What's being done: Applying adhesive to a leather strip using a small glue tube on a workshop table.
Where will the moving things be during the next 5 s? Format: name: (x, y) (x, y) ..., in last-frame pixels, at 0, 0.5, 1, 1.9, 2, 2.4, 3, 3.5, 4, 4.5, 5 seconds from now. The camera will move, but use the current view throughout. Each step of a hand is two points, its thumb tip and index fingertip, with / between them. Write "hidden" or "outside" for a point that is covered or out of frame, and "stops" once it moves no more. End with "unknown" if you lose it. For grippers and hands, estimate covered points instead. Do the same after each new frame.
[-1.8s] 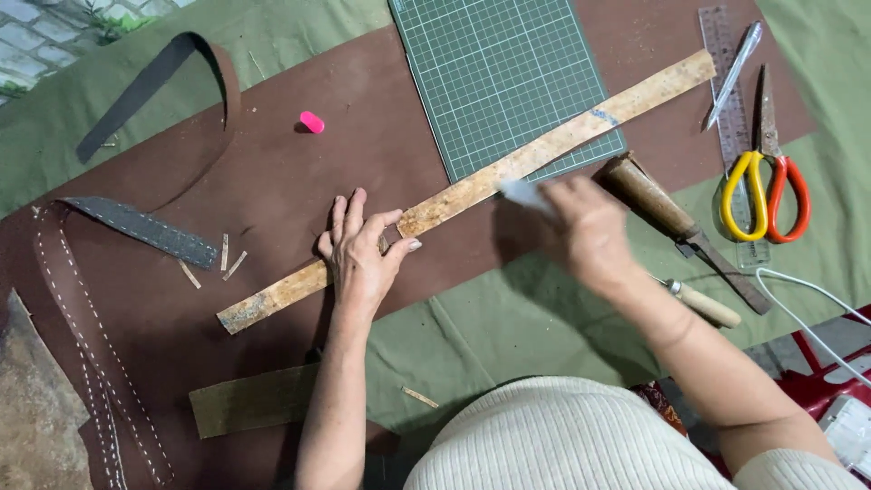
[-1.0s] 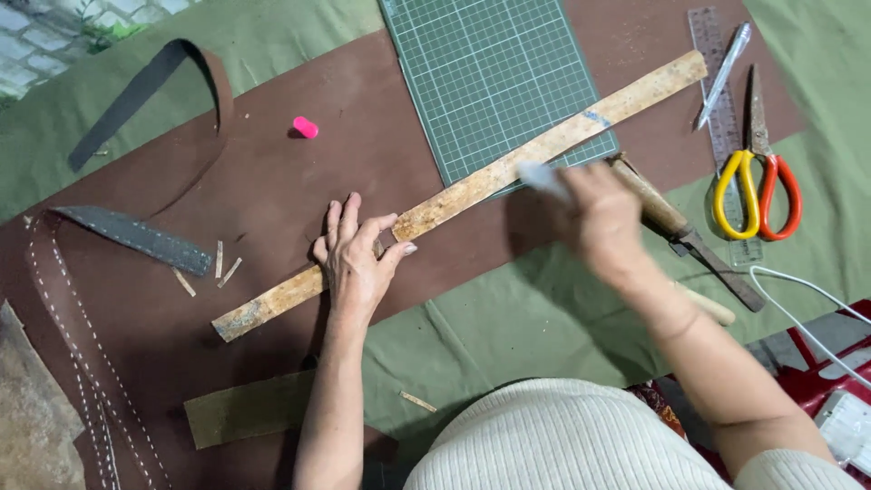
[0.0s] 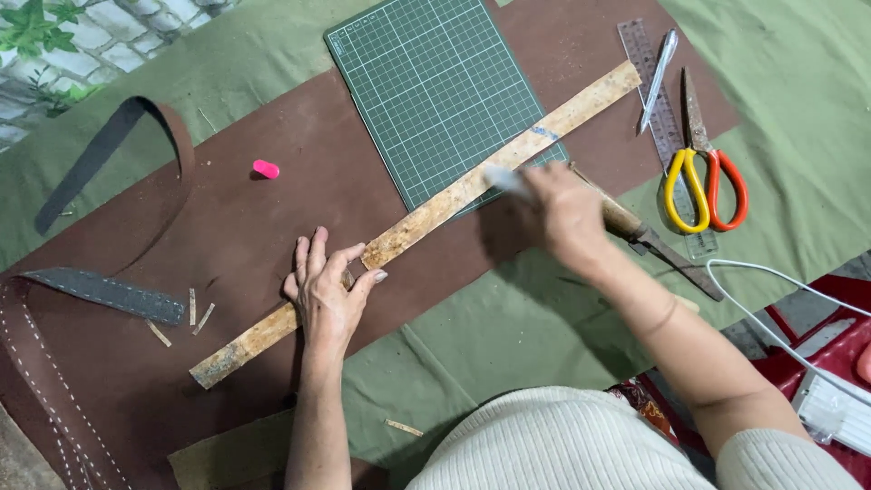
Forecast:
small translucent white glue bottle: (512, 182) (565, 143) (569, 131) (622, 109) (628, 102) (622, 104) (645, 111) (635, 113) (596, 138) (628, 121) (573, 144)
right hand: (519, 202)/(522, 176) (565, 165)/(576, 143) (565, 155)/(574, 132) (616, 124)/(627, 107) (625, 119)/(639, 101) (626, 114)/(641, 98) (641, 126)/(657, 112) (632, 125)/(647, 111) (597, 151)/(603, 127) (629, 141)/(629, 118) (584, 159)/(581, 134)

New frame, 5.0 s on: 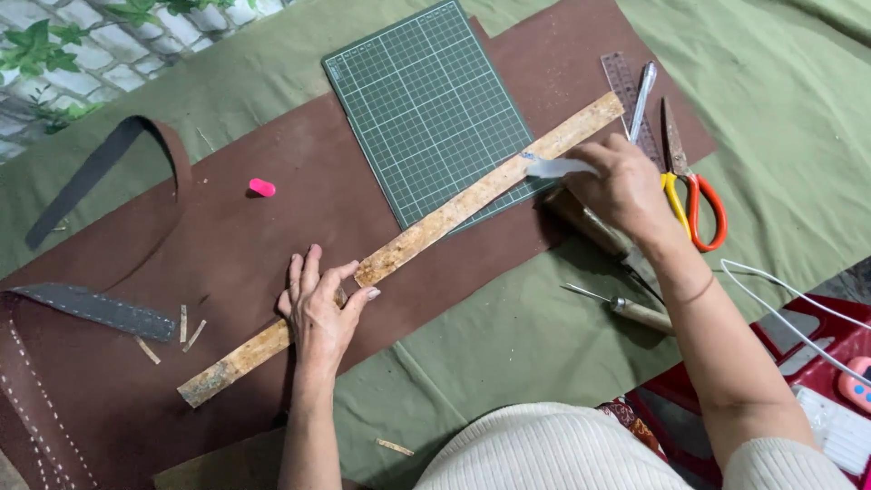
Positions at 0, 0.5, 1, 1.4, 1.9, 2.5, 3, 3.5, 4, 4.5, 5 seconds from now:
small translucent white glue bottle: (559, 167) (548, 179) (571, 162) (559, 164) (541, 160) (422, 104) (343, 68) outside outside (326, 83) (328, 105)
left hand: (375, 295)/(356, 270) (376, 295)/(356, 269) (376, 294)/(356, 269) (376, 294)/(357, 270) (373, 293)/(351, 261) (378, 320)/(341, 283) (384, 429)/(363, 410) (405, 396)/(398, 394) (405, 401)/(399, 389) (402, 406)/(388, 396) (402, 422)/(390, 404)
right hand: (570, 182)/(567, 158) (565, 187)/(561, 164) (575, 180)/(574, 155) (564, 183)/(564, 161) (546, 170)/(542, 150) (418, 130)/(408, 121) (340, 99)/(346, 80) (494, 9)/outside (488, 6)/outside (321, 113)/(316, 87) (317, 138)/(315, 95)

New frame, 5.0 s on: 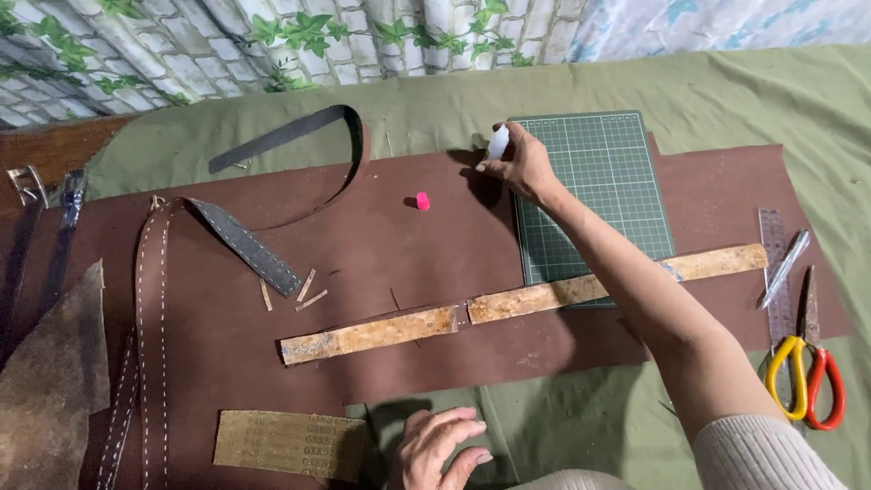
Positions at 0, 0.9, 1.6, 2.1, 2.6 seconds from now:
left hand: (490, 448)/(480, 426) (510, 473)/(506, 470) (495, 465)/(498, 463) (478, 459)/(483, 452) (495, 466)/(494, 457)
right hand: (479, 169)/(493, 135) (598, 439)/(588, 446) outside outside outside

